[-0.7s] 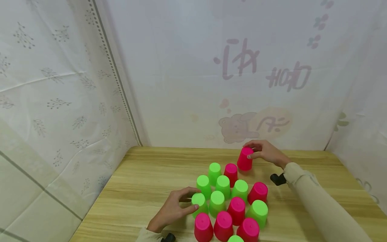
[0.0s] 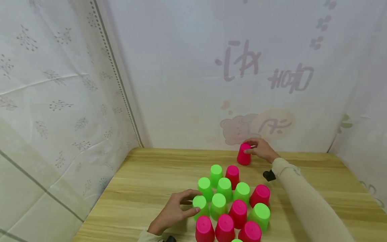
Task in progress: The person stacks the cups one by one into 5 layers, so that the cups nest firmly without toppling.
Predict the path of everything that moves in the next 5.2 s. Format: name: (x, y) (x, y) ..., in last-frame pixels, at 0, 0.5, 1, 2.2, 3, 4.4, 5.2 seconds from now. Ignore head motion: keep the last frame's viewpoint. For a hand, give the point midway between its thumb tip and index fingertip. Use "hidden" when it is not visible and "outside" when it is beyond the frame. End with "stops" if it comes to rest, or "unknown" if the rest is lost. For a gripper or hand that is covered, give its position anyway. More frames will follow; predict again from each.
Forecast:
green plastic cup: (201, 206) (201, 206) (200, 206) (190, 205) (189, 178) (214, 153) (223, 151)
left hand: (197, 203) (197, 203) (197, 205) (185, 201) (186, 173) (211, 149) (221, 146)
right hand: (240, 147) (239, 145) (239, 144) (249, 146) (252, 166) (257, 185) (256, 190)

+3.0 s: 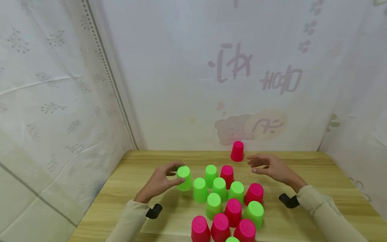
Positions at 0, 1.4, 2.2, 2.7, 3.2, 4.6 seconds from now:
green plastic cup: (184, 178) (208, 154) (218, 152) (223, 151) stops
left hand: (181, 174) (206, 149) (216, 147) (220, 146) (221, 147) (212, 142)
right hand: (245, 166) (251, 184) (250, 189) stops

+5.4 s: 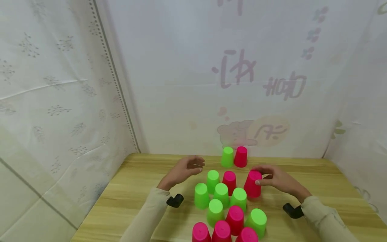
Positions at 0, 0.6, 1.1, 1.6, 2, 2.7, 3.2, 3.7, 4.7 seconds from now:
pink plastic cup: (253, 184) (249, 171) (242, 160) (233, 156) (224, 155) (216, 156) (213, 158) stops
left hand: (199, 166) (195, 183) (197, 189) (198, 190) stops
right hand: (250, 177) (244, 164) (237, 154) (227, 149) (218, 147) (209, 150) (206, 152) stops

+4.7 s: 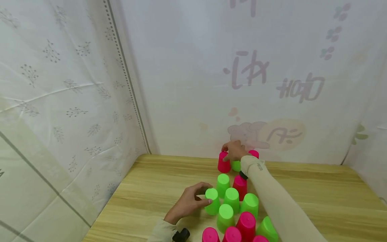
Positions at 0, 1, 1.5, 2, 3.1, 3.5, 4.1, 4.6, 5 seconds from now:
green plastic cup: (212, 201) (204, 188) (204, 177) (208, 167) (212, 161) stops
left hand: (209, 196) (199, 183) (199, 171) (203, 161) (206, 156) (206, 156) (206, 155) (202, 156) (198, 159)
right hand: (218, 157) (232, 149) (246, 156) (257, 182) (271, 211) (269, 214) (269, 215) (267, 216) (268, 223)

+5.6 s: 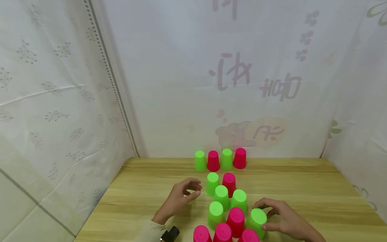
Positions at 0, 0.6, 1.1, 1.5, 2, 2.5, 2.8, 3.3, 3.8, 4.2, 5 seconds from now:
green plastic cup: (256, 222) (255, 209) (257, 191) (254, 178) (252, 169) (253, 163) (254, 161) stops
green plastic cup: (216, 214) (216, 214) (216, 214) (216, 215) (216, 215) (213, 214) (211, 213) (209, 208) (209, 206) (206, 198) (205, 174)
left hand: (196, 189) (208, 211) (213, 214) (213, 214) (213, 214) (209, 212) (207, 210) (204, 206) (204, 204) (202, 195) (199, 168)
right hand: (253, 219) (252, 204) (252, 186) (250, 172) (248, 163) (249, 158) (250, 155) (249, 153) (250, 153) (254, 152) (256, 169)

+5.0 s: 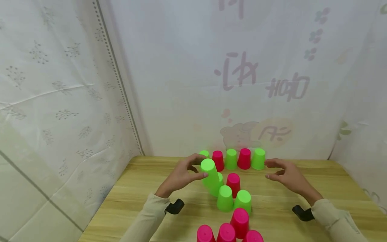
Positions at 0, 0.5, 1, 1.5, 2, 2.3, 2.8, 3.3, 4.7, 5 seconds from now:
green plastic cup: (209, 173) (209, 164) (209, 157) (210, 149) stops
pink plastic cup: (253, 237) (253, 237) (253, 237) (253, 237) (253, 237) (253, 237) (253, 236) (253, 237) (258, 223) (255, 212)
left hand: (204, 168) (204, 158) (204, 150) (204, 143) (205, 141) (204, 140) (203, 141) (196, 146) (204, 197) (207, 211)
right hand: (261, 170) (256, 190) (254, 205) (256, 227) (251, 237) (249, 237) (247, 237) (247, 237) (257, 215) (254, 205)

